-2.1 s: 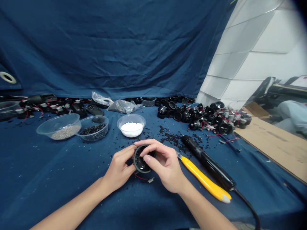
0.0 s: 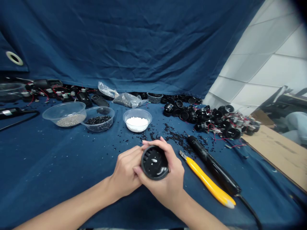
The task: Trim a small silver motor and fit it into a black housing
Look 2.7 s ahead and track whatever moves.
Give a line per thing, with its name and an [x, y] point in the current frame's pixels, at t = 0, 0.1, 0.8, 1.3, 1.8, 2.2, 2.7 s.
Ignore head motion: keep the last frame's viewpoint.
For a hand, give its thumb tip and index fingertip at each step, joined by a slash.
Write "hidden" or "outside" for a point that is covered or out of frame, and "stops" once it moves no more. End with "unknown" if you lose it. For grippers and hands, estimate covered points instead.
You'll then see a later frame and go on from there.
round black plastic motor housing: [155, 163] [155, 163] [166, 177] [165, 174] [161, 171] [163, 183] [165, 194]
left hand: [147, 163]/[153, 161] [147, 164]/[152, 163] [160, 183]/[164, 177] [154, 177]/[157, 179] [151, 172]/[155, 168] [155, 182]/[164, 175] [155, 184]/[160, 183]
right hand: [136, 168]/[149, 145] [136, 173]/[146, 148] outside/[153, 174] [153, 206]/[150, 164] [140, 185]/[151, 154] [146, 221]/[150, 168] [146, 229]/[152, 177]

